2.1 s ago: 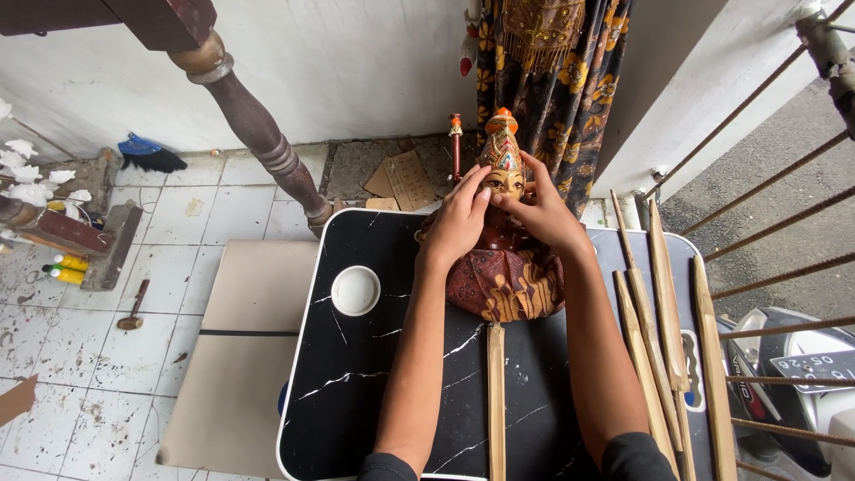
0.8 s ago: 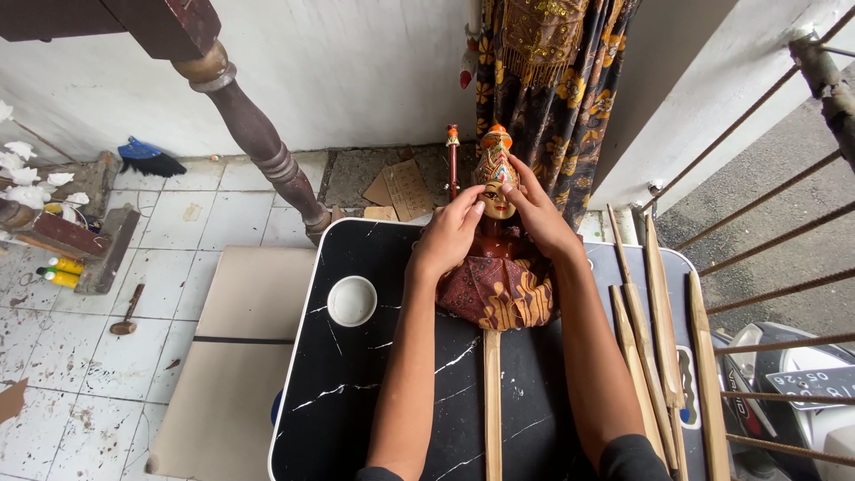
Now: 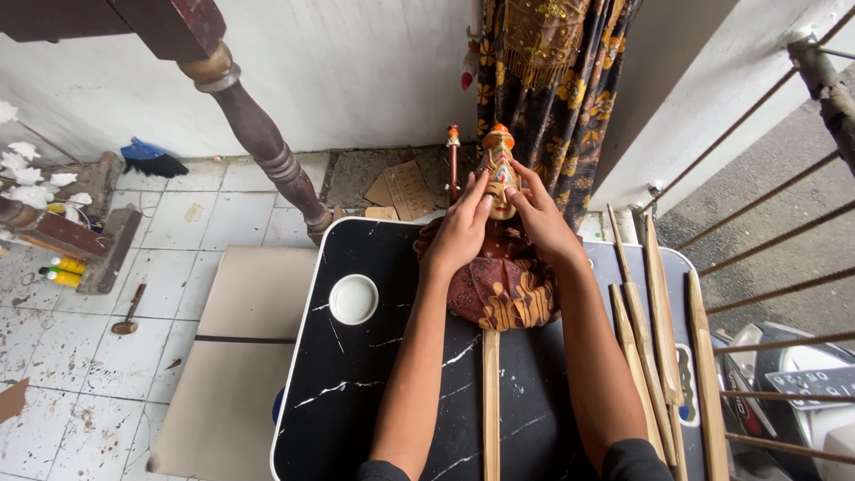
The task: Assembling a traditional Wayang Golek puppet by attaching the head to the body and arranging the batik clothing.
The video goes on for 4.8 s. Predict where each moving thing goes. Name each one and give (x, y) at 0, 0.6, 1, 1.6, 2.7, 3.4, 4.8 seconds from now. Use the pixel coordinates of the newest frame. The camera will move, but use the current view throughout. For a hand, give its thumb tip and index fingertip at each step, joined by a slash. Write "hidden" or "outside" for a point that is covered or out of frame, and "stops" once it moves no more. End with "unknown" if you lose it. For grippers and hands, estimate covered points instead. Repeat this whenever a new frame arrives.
left hand: (489, 196)/(490, 170) (484, 198)/(483, 179) (482, 200)/(483, 183) (475, 199)/(477, 179) (481, 195)/(481, 179) (481, 210)/(484, 186) (483, 212)/(481, 189)
right hand: (501, 190)/(505, 159) (506, 183)/(511, 160) (511, 182)/(516, 159) (505, 187)/(514, 159) (507, 187)/(514, 162) (522, 183)/(521, 158) (516, 190)/(515, 162)

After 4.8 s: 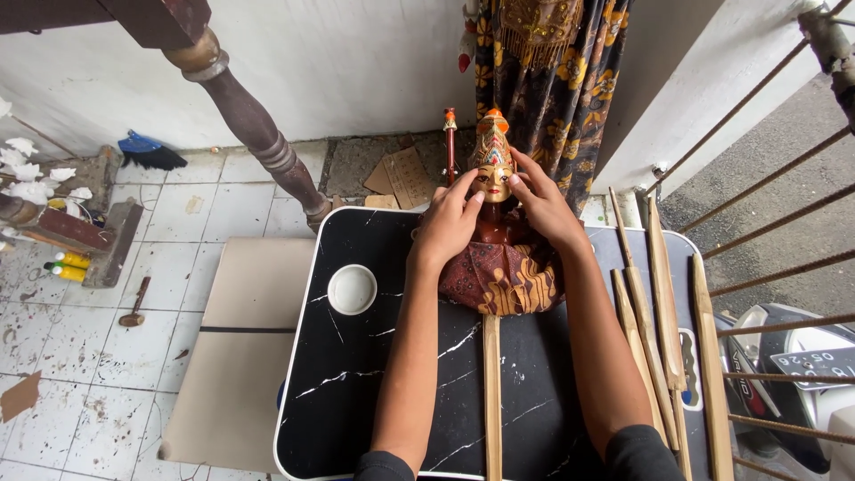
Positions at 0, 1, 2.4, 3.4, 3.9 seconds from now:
left hand: (476, 199)/(474, 175) (489, 181)/(483, 160) (481, 184)/(483, 162) (486, 182)/(490, 159) (470, 174)/(466, 162)
right hand: (509, 176)/(508, 147) (510, 154)/(508, 136) (501, 161)/(512, 134) (509, 166)/(518, 137) (494, 156)/(510, 135)

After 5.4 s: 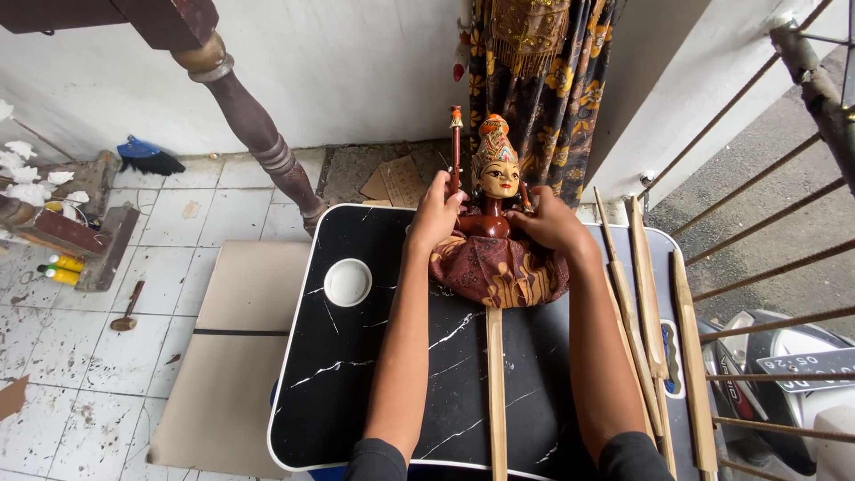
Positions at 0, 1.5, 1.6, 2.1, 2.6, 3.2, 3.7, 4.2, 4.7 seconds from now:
wooden Wayang Golek puppet with batik skirt: (494, 244) (494, 218) (497, 218) (507, 207) (504, 231) (520, 225) (514, 221) (520, 216) (518, 227)
left hand: (460, 194)/(458, 184) (443, 184)/(447, 170) (441, 188)/(453, 166) (443, 176)/(449, 145) (438, 218)/(450, 222) (439, 230)/(439, 233) (423, 210)/(435, 196) (417, 186)/(423, 173) (446, 320)/(456, 303)
right hand: (510, 215)/(531, 195) (515, 190)/(516, 168) (519, 189)/(520, 167) (541, 178)/(543, 155) (534, 201)/(532, 176) (546, 192)/(548, 170) (559, 191)/(562, 168) (559, 183)/(564, 159) (556, 179)/(561, 155)

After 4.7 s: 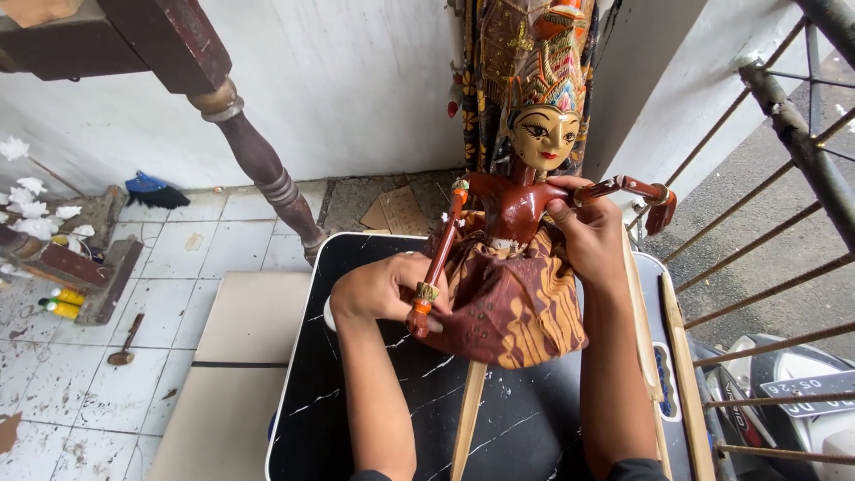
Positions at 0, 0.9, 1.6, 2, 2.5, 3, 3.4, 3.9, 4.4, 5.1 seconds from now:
wooden Wayang Golek puppet with batik skirt: (508, 246) (505, 242) (451, 223) (481, 231) (485, 232) (486, 226) (506, 198) (541, 189) stops
left hand: (442, 333)/(451, 317) (517, 225)/(498, 197) (442, 199)/(428, 179) (478, 212)/(460, 188) (482, 216)/(462, 188) (473, 211)/(466, 185) (443, 249)/(451, 260) (412, 233)/(426, 223) (448, 270)/(452, 264) (374, 208)/(345, 189)
right hand: (542, 202)/(546, 180) (535, 201)/(545, 164) (504, 306)/(501, 280) (493, 237)/(491, 195) (500, 213)/(506, 180) (506, 212)/(523, 176) (525, 183)/(546, 143) (564, 171)/(594, 127) (557, 174)/(585, 132) (567, 170)/(593, 130)

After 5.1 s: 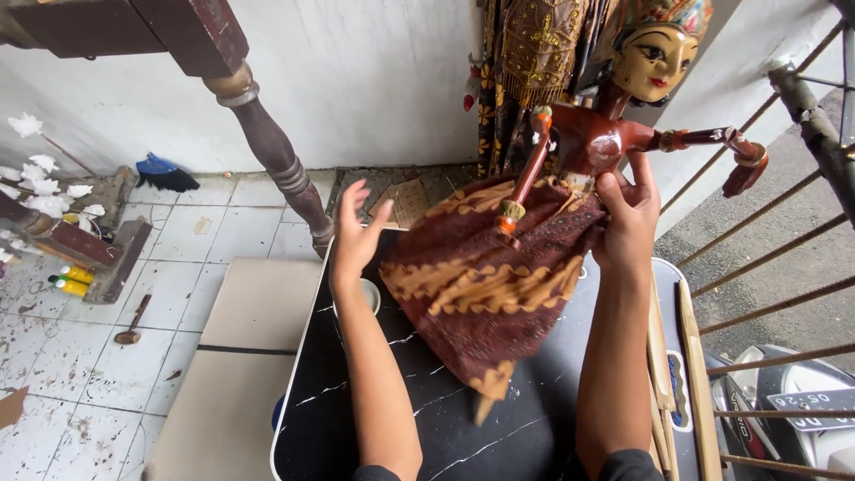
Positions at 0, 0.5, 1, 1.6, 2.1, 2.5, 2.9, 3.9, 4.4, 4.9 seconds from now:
wooden Wayang Golek puppet with batik skirt: (568, 191) (538, 200) (509, 218) (485, 212) (456, 213) (416, 204) (236, 205) (166, 335) (249, 340) (262, 349)
left hand: (392, 203)/(363, 181) (528, 303)/(490, 293) (513, 210)/(492, 176) (495, 187)/(478, 178) (455, 192)/(441, 189) (399, 185)/(384, 171) (147, 198)/(146, 175) (135, 333)/(121, 326) (216, 334)/(216, 332) (228, 337)/(235, 340)
right hand: (599, 172)/(626, 131) (565, 183)/(584, 143) (530, 203)/(544, 150) (512, 260)/(516, 177) (532, 285)/(526, 265) (460, 203)/(462, 147) (223, 194)/(223, 133) (137, 326)/(133, 308) (236, 334)/(235, 319) (249, 343)/(247, 331)

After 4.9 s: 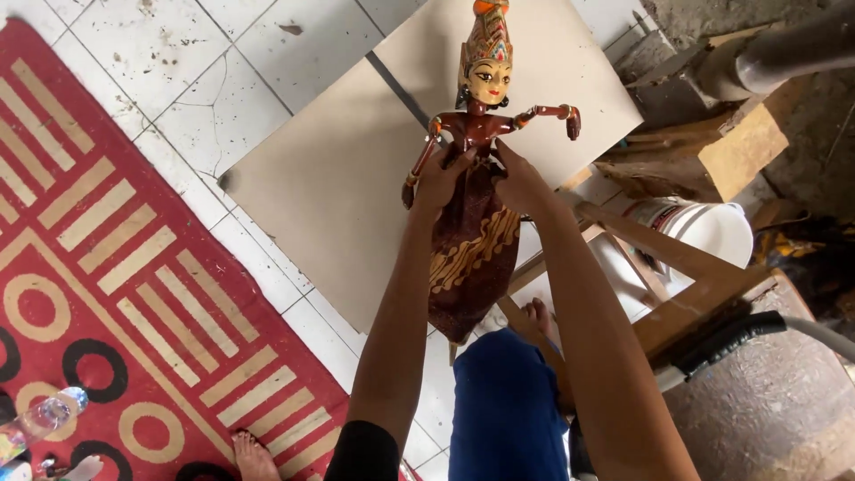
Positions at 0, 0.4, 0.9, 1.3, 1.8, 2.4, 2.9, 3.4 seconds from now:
left hand: (480, 144)/(468, 140) (465, 148)/(448, 150) (461, 156)/(447, 165) (529, 45)/(530, 64) unknown
right hand: (499, 183)/(499, 144) (493, 179)/(494, 149) (499, 169)/(496, 142) (632, 52)/(597, 34) unknown

